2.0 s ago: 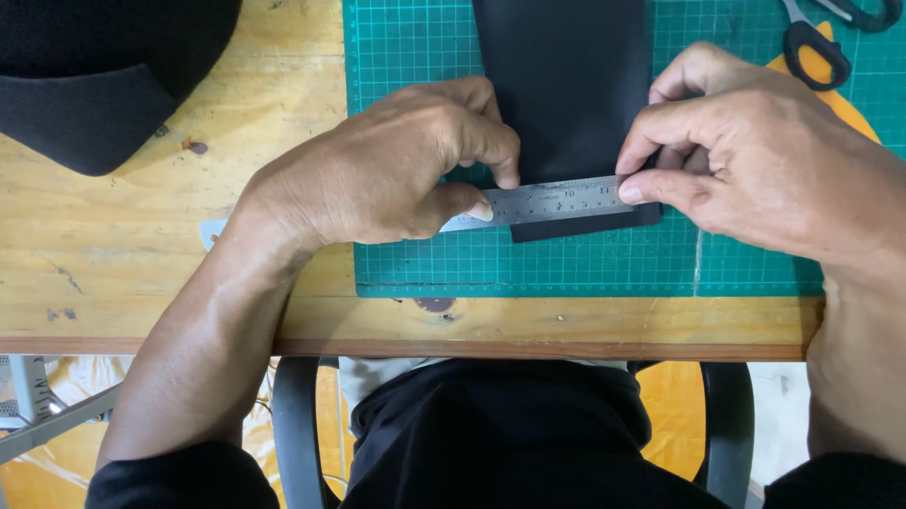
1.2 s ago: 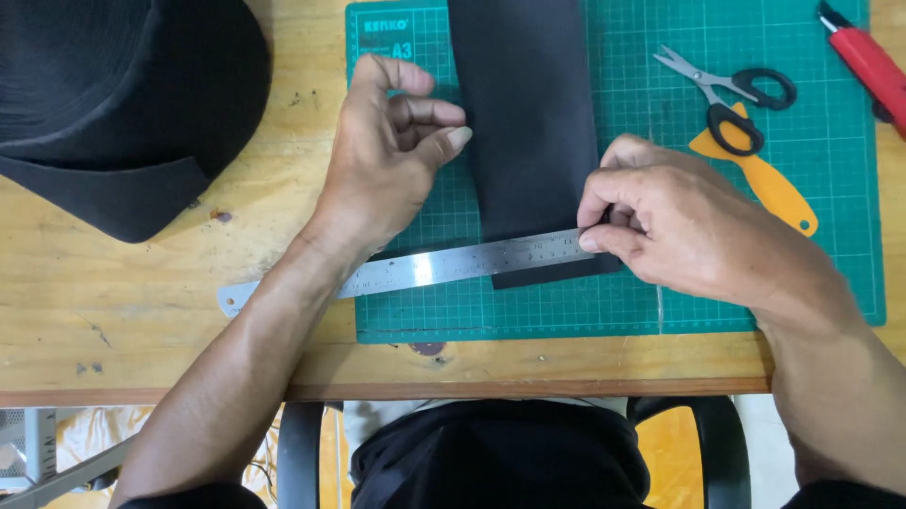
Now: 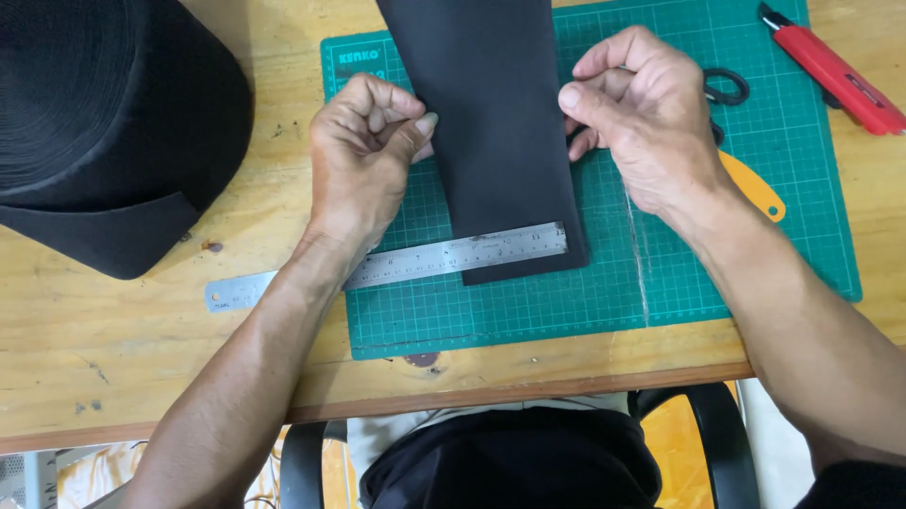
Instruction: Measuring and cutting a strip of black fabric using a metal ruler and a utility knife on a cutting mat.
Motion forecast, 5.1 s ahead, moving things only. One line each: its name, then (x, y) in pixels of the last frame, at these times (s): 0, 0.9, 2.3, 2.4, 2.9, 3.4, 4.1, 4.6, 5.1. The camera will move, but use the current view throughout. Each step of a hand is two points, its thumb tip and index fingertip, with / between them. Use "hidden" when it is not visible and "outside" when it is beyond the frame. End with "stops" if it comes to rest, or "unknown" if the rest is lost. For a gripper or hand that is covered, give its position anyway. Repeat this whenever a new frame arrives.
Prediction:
left hand: (432, 118)/(416, 117) (434, 128)/(393, 120) (430, 114)/(409, 111) (431, 115)/(408, 110) (433, 121)/(409, 112) (427, 115)/(412, 101) (433, 123)/(419, 86) stops

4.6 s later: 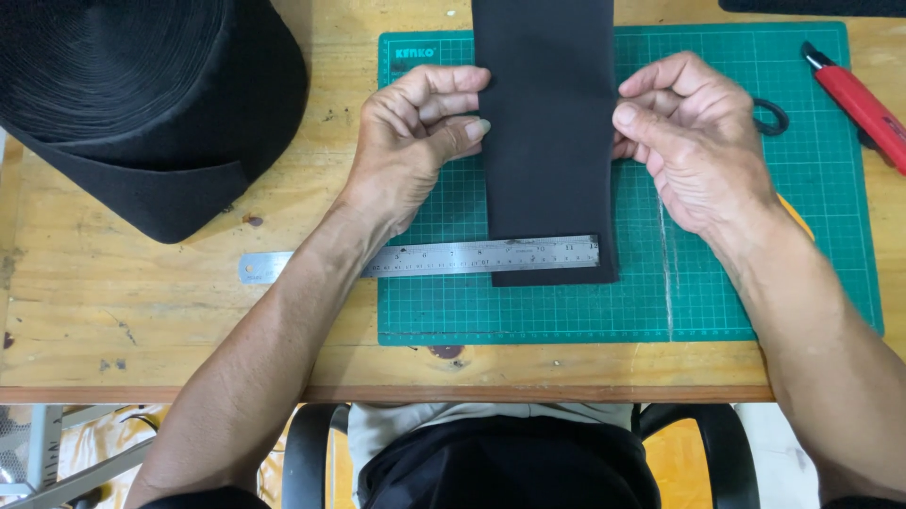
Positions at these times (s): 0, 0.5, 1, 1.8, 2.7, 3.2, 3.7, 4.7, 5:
metal ruler: (419, 260) (419, 260) (418, 259) (413, 262) (411, 274) stops
black fabric strip: (546, 122) (544, 122) (532, 168) stops
left hand: (487, 129)/(481, 79) (487, 128)/(483, 83) (499, 269)/(514, 236) (430, 272)/(474, 248) (434, 279)/(470, 259) (436, 283)/(472, 258) (437, 287)/(470, 258) (427, 278)/(466, 263) (426, 281)/(465, 264)
right hand: (609, 115)/(626, 93) (606, 122)/(622, 93) (580, 212)/(564, 179) (581, 258)/(563, 179) (570, 258)/(561, 175) (569, 258)/(558, 174) (569, 258)/(560, 175) (582, 257)/(564, 177) (584, 256)/(565, 177)

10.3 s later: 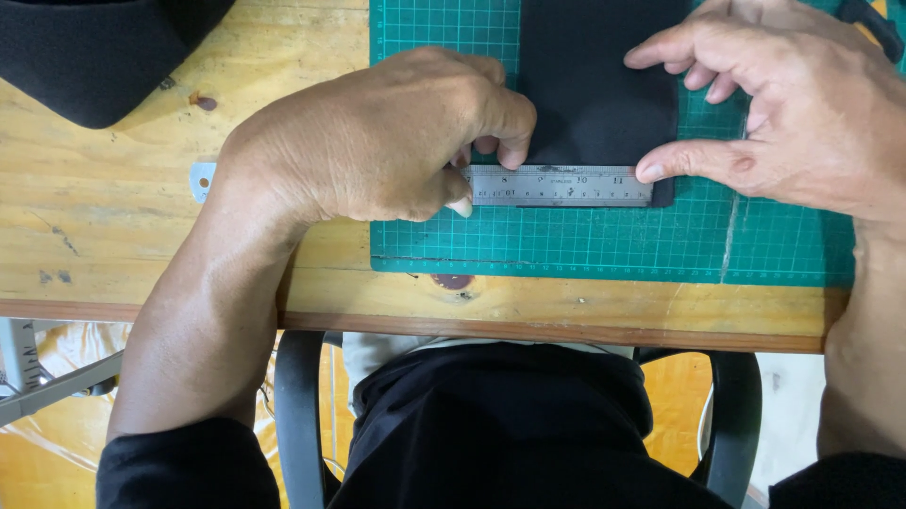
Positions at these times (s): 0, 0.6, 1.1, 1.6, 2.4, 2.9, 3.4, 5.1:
metal ruler: (422, 184) (417, 183) (421, 182) (422, 185) (422, 182) (423, 185) (424, 189) (440, 180)
left hand: (452, 206)/(500, 173) (448, 195)/(501, 175) (451, 199)/(502, 175) (451, 198)/(498, 174) (449, 198)/(502, 172) (478, 183)/(525, 171) (600, 175)/(572, 188) (601, 176)/(589, 196)

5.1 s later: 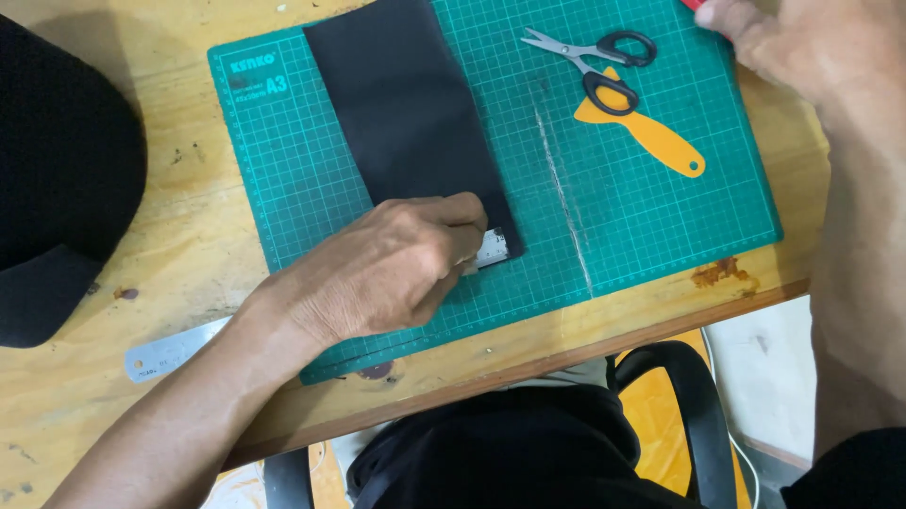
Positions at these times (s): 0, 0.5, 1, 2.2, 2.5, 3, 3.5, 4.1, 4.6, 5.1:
red utility knife: hidden (770, 120) (577, 336) (553, 331) (542, 340) (537, 337) (553, 346) (548, 342) (547, 342) (616, 315)
left hand: (448, 257)/(441, 276) (479, 261)/(479, 271) (474, 257)/(496, 266) (457, 259)/(474, 279) (448, 257)/(477, 280) (448, 257)/(473, 282) (467, 256)/(468, 280) (458, 252)/(463, 279) (472, 250)/(469, 277) (465, 258)/(485, 273)

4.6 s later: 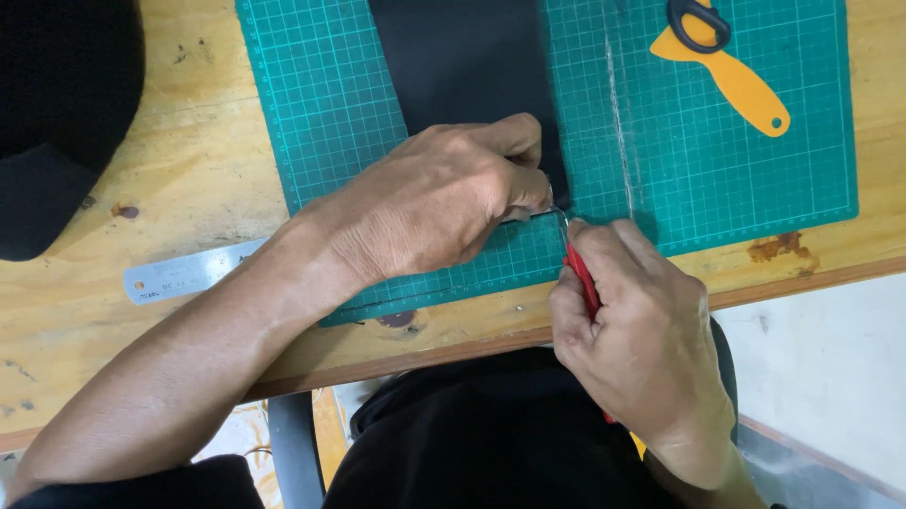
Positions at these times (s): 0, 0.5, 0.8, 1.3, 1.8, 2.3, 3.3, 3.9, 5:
metal ruler: (340, 240) (341, 242) (341, 239) (341, 240) (347, 240) (347, 240) (280, 100) (317, 30) (354, 60)
black fabric strip: (467, 61) (467, 61) (467, 61) (466, 46) (465, 57) (464, 61) (476, 183) (514, 196) (571, 186)
red utility knife: (590, 305) (673, 284) (719, 145) (743, 142) (743, 142) (743, 142) (743, 142) (743, 142) hidden
left hand: (515, 197)/(509, 227) (505, 205)/(528, 224) (516, 209)/(536, 220) (514, 211)/(539, 220) (441, 190)/(453, 153) (369, 206)/(402, 178) (350, 71)/(363, 60) outside (419, 28)/outside
right hand: (586, 270)/(567, 244) (646, 244)/(651, 206) (675, 141)/(689, 89) (567, 187)/(571, 188) (587, 191)/(567, 202) (569, 200)/(566, 201) (632, 286)/(598, 289) (510, 80)/outside (559, 52)/outside

